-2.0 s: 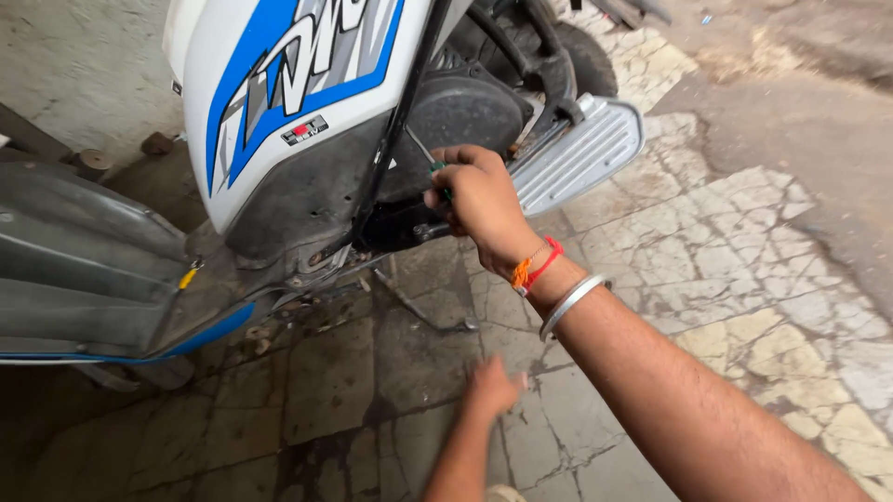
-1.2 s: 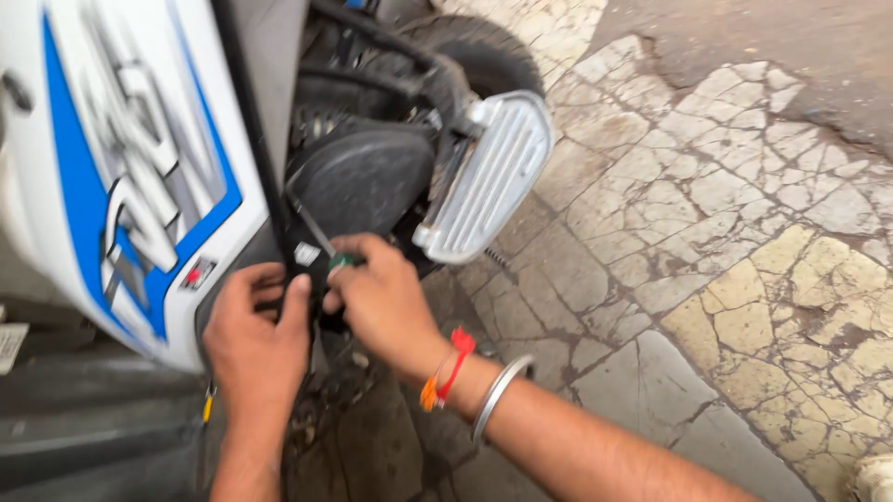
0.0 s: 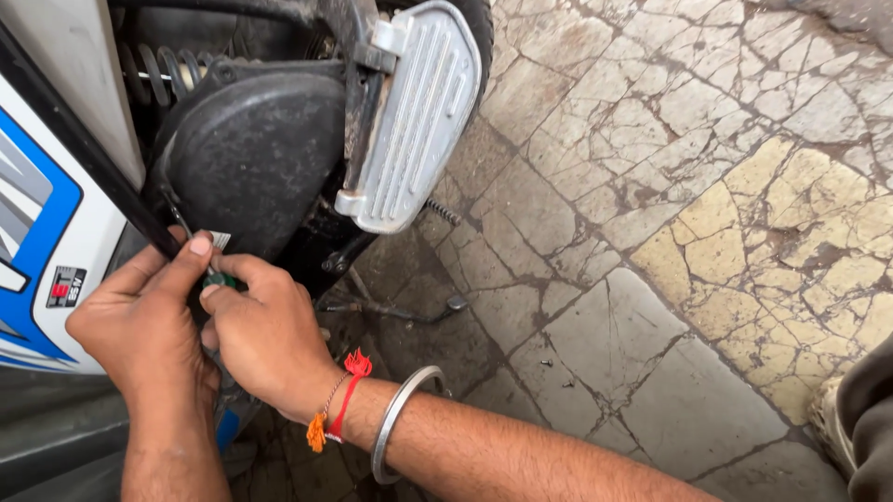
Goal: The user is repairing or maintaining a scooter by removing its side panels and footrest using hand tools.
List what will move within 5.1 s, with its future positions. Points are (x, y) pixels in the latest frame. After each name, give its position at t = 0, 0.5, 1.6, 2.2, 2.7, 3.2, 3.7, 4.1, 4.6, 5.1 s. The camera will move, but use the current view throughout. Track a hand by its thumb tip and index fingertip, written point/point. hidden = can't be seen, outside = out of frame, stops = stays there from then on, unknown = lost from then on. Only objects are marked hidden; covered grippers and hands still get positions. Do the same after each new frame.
green-handled screwdriver: (208, 272) (210, 271) (216, 282) (219, 283) (218, 282) (194, 256) (129, 239) (164, 238) (189, 253) (150, 281)
left hand: (201, 240)/(183, 225) (205, 241)/(188, 231) (204, 237)/(187, 223) (206, 237)/(189, 225) (204, 238)/(192, 228) (180, 258)/(158, 241) (230, 312)/(226, 300) (259, 249)/(148, 265) (228, 173)/(189, 197) (236, 149)/(199, 176)
right hand: (208, 289)/(207, 264) (213, 286)/(206, 262) (227, 280)/(195, 259) (228, 281)/(202, 260) (228, 279)/(198, 261) (181, 264)/(184, 269) (126, 228)/(121, 235) (163, 248)/(149, 216) (155, 242)/(172, 246) (116, 272)/(131, 281)

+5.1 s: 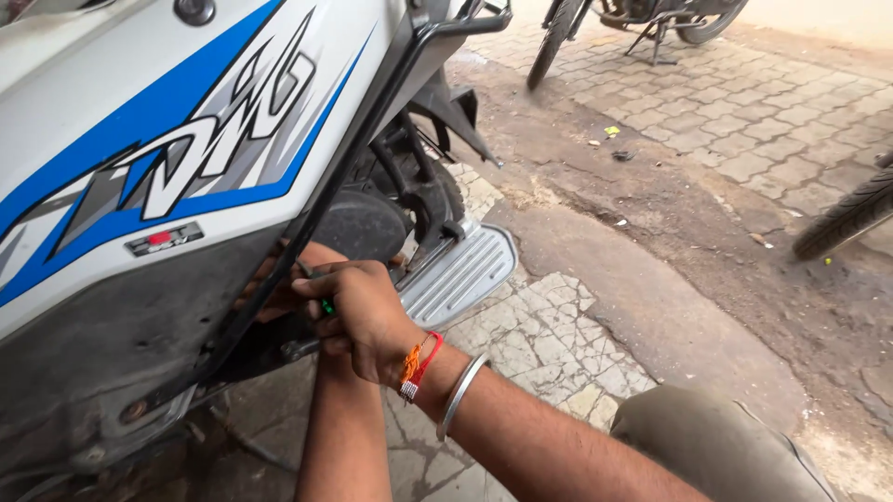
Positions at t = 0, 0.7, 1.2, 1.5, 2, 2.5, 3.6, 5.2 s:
green-handled screwdriver: (320, 294) (321, 286) (302, 272) (325, 289) (312, 287) (311, 284) (285, 265) (301, 286)
left hand: (307, 248)/(263, 247) (311, 316)/(265, 319) (327, 325)/(282, 328) (314, 340)/(264, 346) (309, 271)/(255, 275) (309, 252)/(252, 256) (291, 389)/(270, 374) (238, 379)/(219, 357)
right hand: (304, 278)/(307, 288) (321, 268)/(298, 275) (308, 321)/(315, 263) (315, 273)/(302, 258) (314, 272)/(290, 261) (313, 269)/(286, 278) (294, 295)/(296, 256) (307, 269)/(298, 263)

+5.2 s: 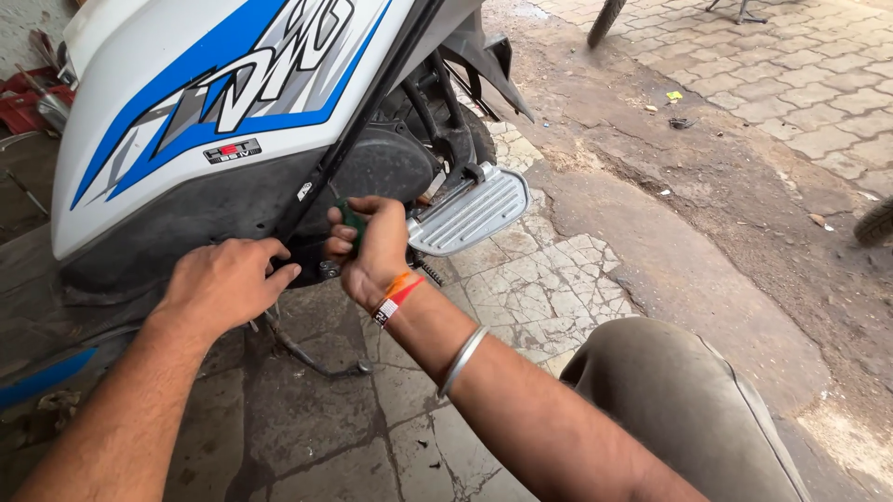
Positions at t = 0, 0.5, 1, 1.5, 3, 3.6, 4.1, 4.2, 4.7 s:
green-handled screwdriver: (346, 212) (349, 209) (345, 213) (343, 219) (347, 213) (337, 196) (347, 206) stops
right hand: (351, 198)/(345, 194) (333, 209)/(336, 186) (340, 206)/(340, 185) (346, 209)/(345, 191) (333, 204)/(341, 192) (339, 199)/(336, 201) (347, 191)/(340, 198) (346, 190)/(342, 196) (335, 198)/(334, 195)

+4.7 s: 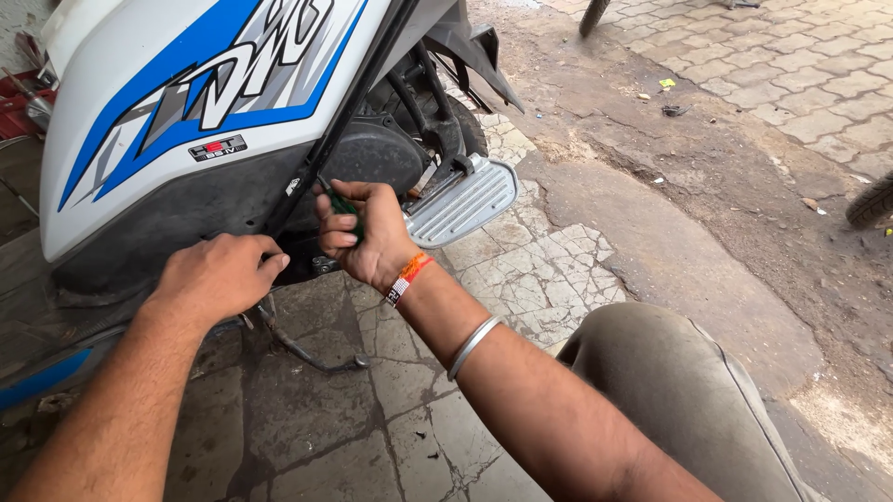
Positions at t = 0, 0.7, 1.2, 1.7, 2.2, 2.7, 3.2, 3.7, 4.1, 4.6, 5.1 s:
green-handled screwdriver: (336, 201) (331, 193) (332, 202) (338, 211) (334, 207) (336, 201) (352, 198) (364, 194) (382, 193) (418, 168) (400, 194)
left hand: (284, 265)/(272, 262) (287, 268)/(274, 263) (291, 272)/(274, 264) (293, 272)/(276, 264) (296, 272)/(279, 264) (323, 268)/(299, 242) (361, 231)/(302, 170) (357, 228)/(300, 218) (353, 178)/(328, 163) (348, 168)/(311, 160) (354, 154)/(320, 164)
right hand: (326, 191)/(325, 188) (329, 188)/(330, 206) (333, 190)/(336, 186) (343, 201)/(337, 195) (328, 196)/(328, 199) (343, 185)/(328, 194) (358, 196)/(363, 213) (375, 205)/(377, 185) (392, 199)/(388, 184) (414, 186)/(423, 162) (394, 206)/(410, 192)

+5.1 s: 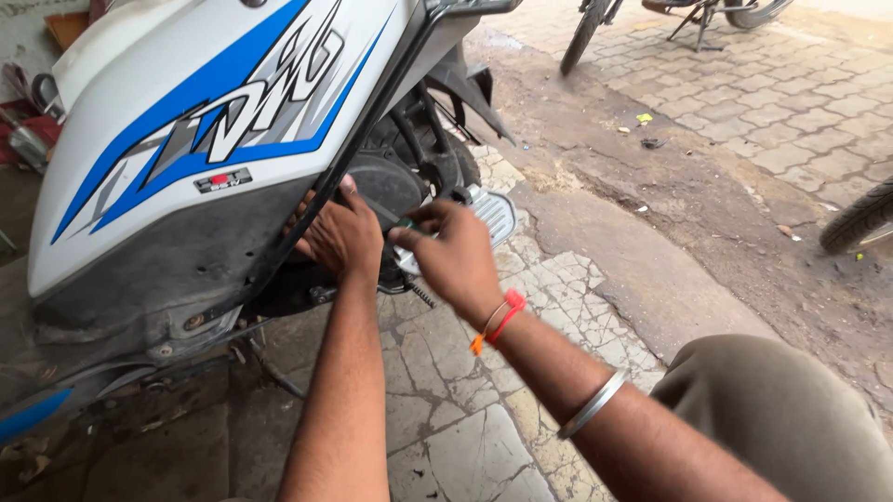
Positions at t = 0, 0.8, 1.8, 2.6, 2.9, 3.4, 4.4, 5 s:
green-handled screwdriver: (402, 223) (351, 206) (346, 216) (344, 220) (342, 222) (346, 233) (339, 213) (349, 211)
left hand: (348, 179)/(311, 190) (347, 177)/(315, 177) (347, 189)/(303, 181) (348, 194)/(304, 182) (344, 196)/(302, 182) (338, 199)/(304, 191) (365, 248)/(376, 240) (365, 216)/(306, 194)
right hand: (396, 236)/(412, 220) (361, 206)/(353, 223) (354, 215)/(347, 220) (352, 222)/(344, 228) (351, 225)/(350, 219) (360, 228)/(342, 199) (332, 221)/(345, 220) (331, 219)/(360, 210)

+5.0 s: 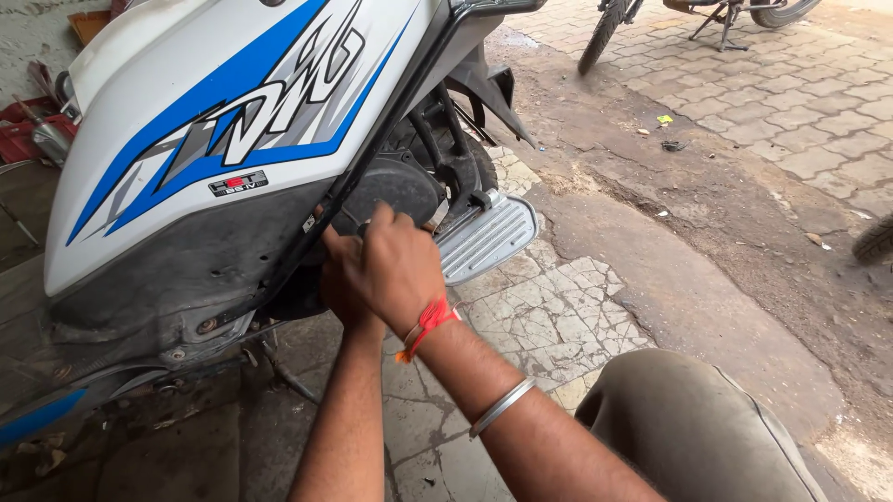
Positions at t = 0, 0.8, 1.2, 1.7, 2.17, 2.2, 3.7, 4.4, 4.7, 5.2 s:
green-handled screwdriver: (361, 227) (355, 215) (352, 211) (369, 220) (427, 199) (430, 197) (520, 303) (438, 302) (421, 286) (417, 280)
left hand: (379, 229)/(321, 207) (373, 205)/(332, 196) (370, 202)/(329, 194) (358, 201)/(335, 207) (350, 202)/(329, 196) (351, 204)/(324, 196) (414, 427)/(414, 427) (411, 244)/(416, 246) (395, 231)/(397, 224) (396, 233)/(396, 224)
right hand: (344, 235)/(372, 226) (353, 232)/(377, 229) (348, 225)/(381, 228) (383, 236)/(383, 215) (434, 210)/(431, 185) (435, 208)/(437, 185) (508, 315)/(516, 308) (443, 304)/(437, 295) (424, 277)/(416, 276) (424, 276)/(413, 268)

